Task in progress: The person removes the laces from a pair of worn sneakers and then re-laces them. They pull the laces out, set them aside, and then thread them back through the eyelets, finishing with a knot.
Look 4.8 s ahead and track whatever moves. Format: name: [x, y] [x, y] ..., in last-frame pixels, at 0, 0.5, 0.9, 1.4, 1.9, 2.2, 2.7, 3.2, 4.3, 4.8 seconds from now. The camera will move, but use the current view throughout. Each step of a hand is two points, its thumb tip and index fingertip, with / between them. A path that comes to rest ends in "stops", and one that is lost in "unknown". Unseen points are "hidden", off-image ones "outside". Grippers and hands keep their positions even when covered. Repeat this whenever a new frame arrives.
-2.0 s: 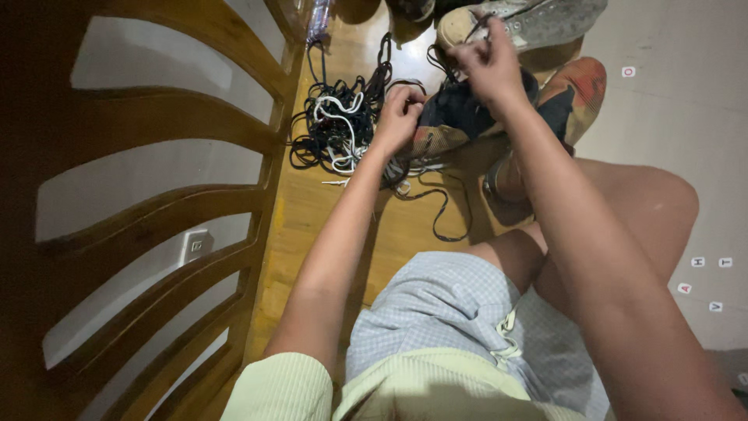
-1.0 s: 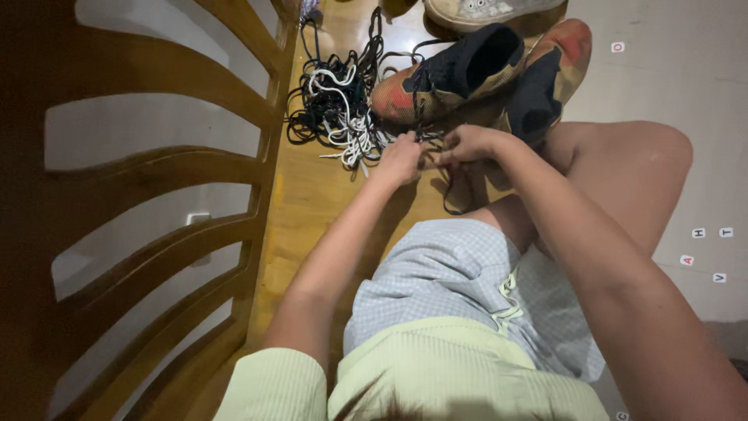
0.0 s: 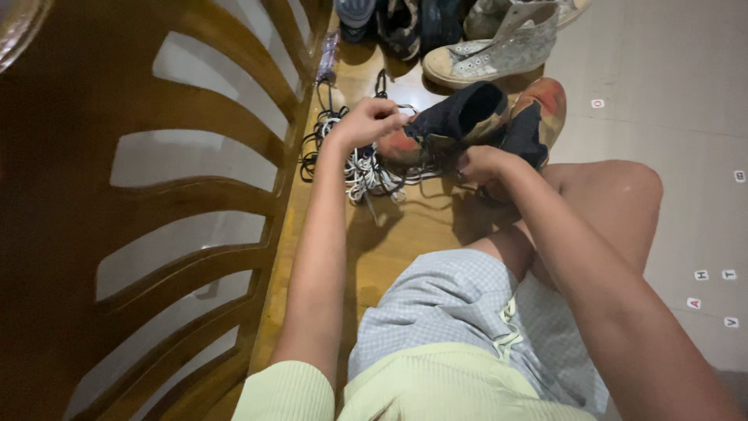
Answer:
orange, tan and black sneaker: [444, 126] [444, 126] [444, 126] [444, 126] [444, 126] [444, 126] [444, 126] [444, 126] [455, 139] [443, 132]
black shoelace: [423, 152] [410, 133] [414, 133] [395, 142] [406, 132] [357, 26] [397, 89] [373, 99] [412, 157] [400, 162]
left hand: [410, 123]/[397, 135] [426, 113]/[415, 132] [414, 126]/[407, 144] [399, 126]/[389, 154] [381, 155]/[396, 149] [380, 71]/[397, 65] [419, 78]/[423, 109] [348, 41]/[366, 90] [438, 152]/[438, 155] [417, 124]/[421, 138]
right hand: [456, 168]/[457, 171] [438, 108]/[444, 130] [441, 120]/[442, 136] [415, 102]/[404, 152] [419, 100]/[419, 138] outside/[369, 67] outside/[341, 46] [429, 119]/[429, 106] [413, 128]/[410, 125] [434, 129]/[471, 100]

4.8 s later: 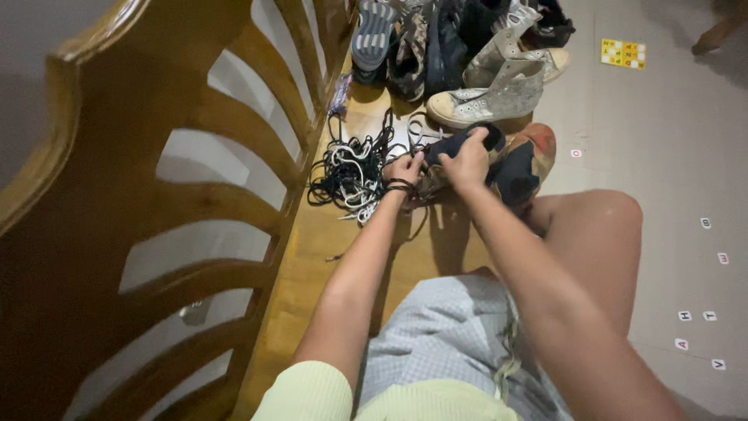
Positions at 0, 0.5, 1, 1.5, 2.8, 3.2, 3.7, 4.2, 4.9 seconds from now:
orange, tan and black sneaker: [449, 157] [438, 150] [439, 154] [452, 148] [441, 149] [435, 146] [453, 135] [450, 135] [455, 131]
black shoelace: [404, 185] [386, 189] [376, 173] [359, 173] [381, 129] [369, 102] [411, 171] [415, 160] [410, 178]
left hand: [423, 151]/[425, 163] [406, 147]/[409, 166] [416, 183]/[401, 188] [375, 139]/[371, 146] [309, 77]/[322, 78] [352, 109]/[360, 112] [417, 168]/[431, 183] [415, 135]/[416, 141] [389, 100]/[390, 109]
right hand: [441, 153]/[475, 129] [441, 168]/[459, 158] [443, 126]/[451, 114] [414, 160]/[418, 154] [439, 138]/[444, 142] [382, 66]/[383, 58] [418, 162]/[413, 157] [434, 155]/[433, 142] [410, 157]/[414, 165]

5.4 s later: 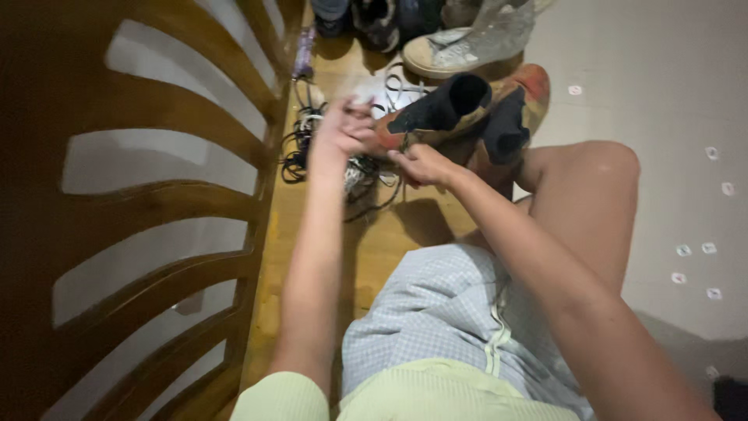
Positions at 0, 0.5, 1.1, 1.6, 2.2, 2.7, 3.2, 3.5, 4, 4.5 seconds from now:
black shoelace: [395, 175] [384, 165] [393, 171] [412, 169] [392, 160] [396, 147] [404, 146] stops
left hand: [352, 94]/[360, 102] [370, 83]/[370, 84] [392, 122]/[394, 126] [413, 152]/[412, 156] [380, 90]/[380, 76] [404, 130]/[401, 133] [409, 131]/[410, 126] [407, 137]/[410, 132] [408, 134]/[418, 129] [414, 138]/[402, 137]
right hand: [392, 157]/[412, 176] [371, 151]/[378, 149] [394, 169]/[386, 149] [424, 102]/[424, 117] [414, 114]/[412, 108] [421, 115]/[422, 114] [420, 147]/[419, 140] stops

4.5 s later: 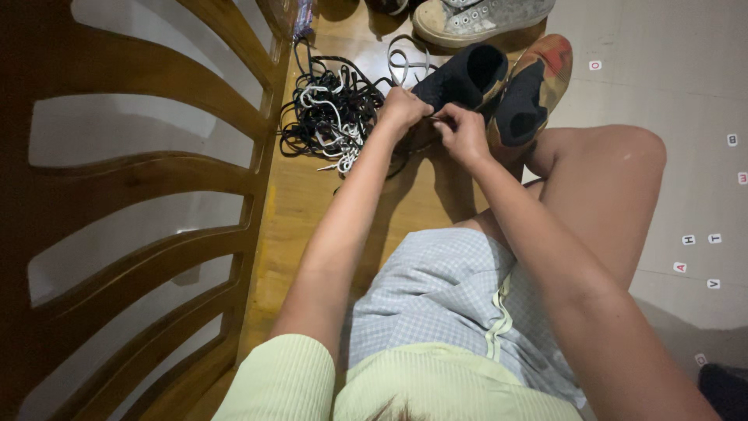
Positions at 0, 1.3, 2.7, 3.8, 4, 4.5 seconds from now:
orange, tan and black sneaker: [446, 94] [449, 86] [443, 75] [433, 74] stops
black shoelace: [423, 124] [425, 122] [426, 119] [418, 154] [404, 153] [416, 181]
left hand: [431, 111]/[418, 109] [427, 107]/[421, 113] [425, 105]/[423, 114] [424, 190]/[416, 191] [417, 194]/[404, 188] [427, 144]/[425, 136]
right hand: [438, 123]/[438, 116] [437, 121]/[438, 117] [443, 126]/[435, 115] [427, 119]/[432, 98] [430, 112]/[430, 98] [430, 110]/[425, 102]

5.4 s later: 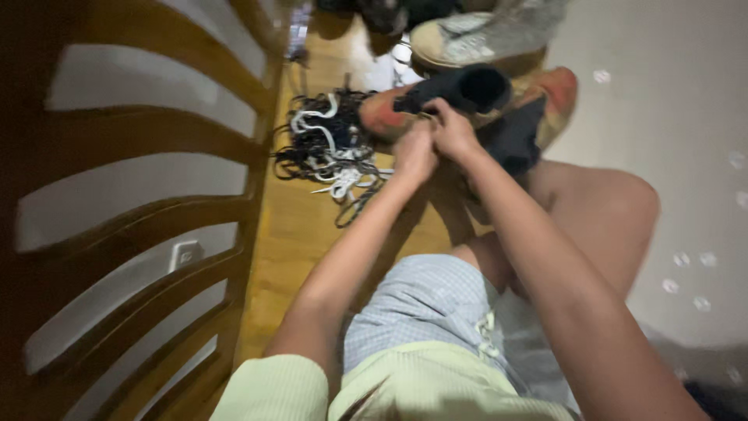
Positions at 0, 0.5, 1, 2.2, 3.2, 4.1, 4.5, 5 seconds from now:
black shoelace: [368, 199] [367, 199] [381, 184] [398, 201] stops
left hand: [429, 144]/[430, 129] [429, 129]/[423, 122] [435, 207]/[429, 202] [417, 127]/[410, 133] [346, 95]/[345, 95] [383, 114]/[386, 124] [387, 117]/[389, 129] [397, 123]/[398, 128]
right hand: [434, 119]/[429, 106] [433, 124]/[429, 106] [437, 127]/[432, 111] [429, 111]/[420, 105] [423, 124]/[427, 125] [391, 131]/[389, 113] [392, 138]/[389, 139] [415, 112]/[416, 124]

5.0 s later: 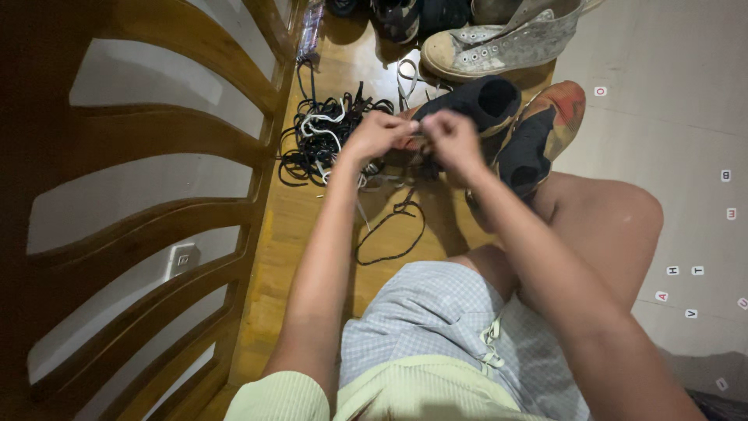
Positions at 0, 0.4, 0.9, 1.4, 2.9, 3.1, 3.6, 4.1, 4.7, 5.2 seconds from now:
orange, tan and black sneaker: [453, 115] [453, 115] [453, 115] [444, 123] [448, 119] [446, 130] [449, 131] [450, 128] [455, 123] [459, 122]
left hand: [408, 127]/[408, 132] [377, 101]/[380, 124] [383, 91]/[393, 103] [385, 54]/[385, 58] [365, 89]/[361, 91] [396, 92]/[394, 91] [427, 114]/[425, 110] [425, 111]/[420, 110] [432, 113]/[430, 114] [429, 115]/[433, 112]
right hand: [428, 116]/[428, 129] [423, 112]/[429, 125] [447, 107]/[466, 95] [450, 108]/[477, 103] [447, 107]/[473, 110] [443, 119]/[467, 119] [445, 120]/[459, 120] [446, 104]/[466, 115] [451, 98]/[456, 108] [453, 103]/[470, 111]

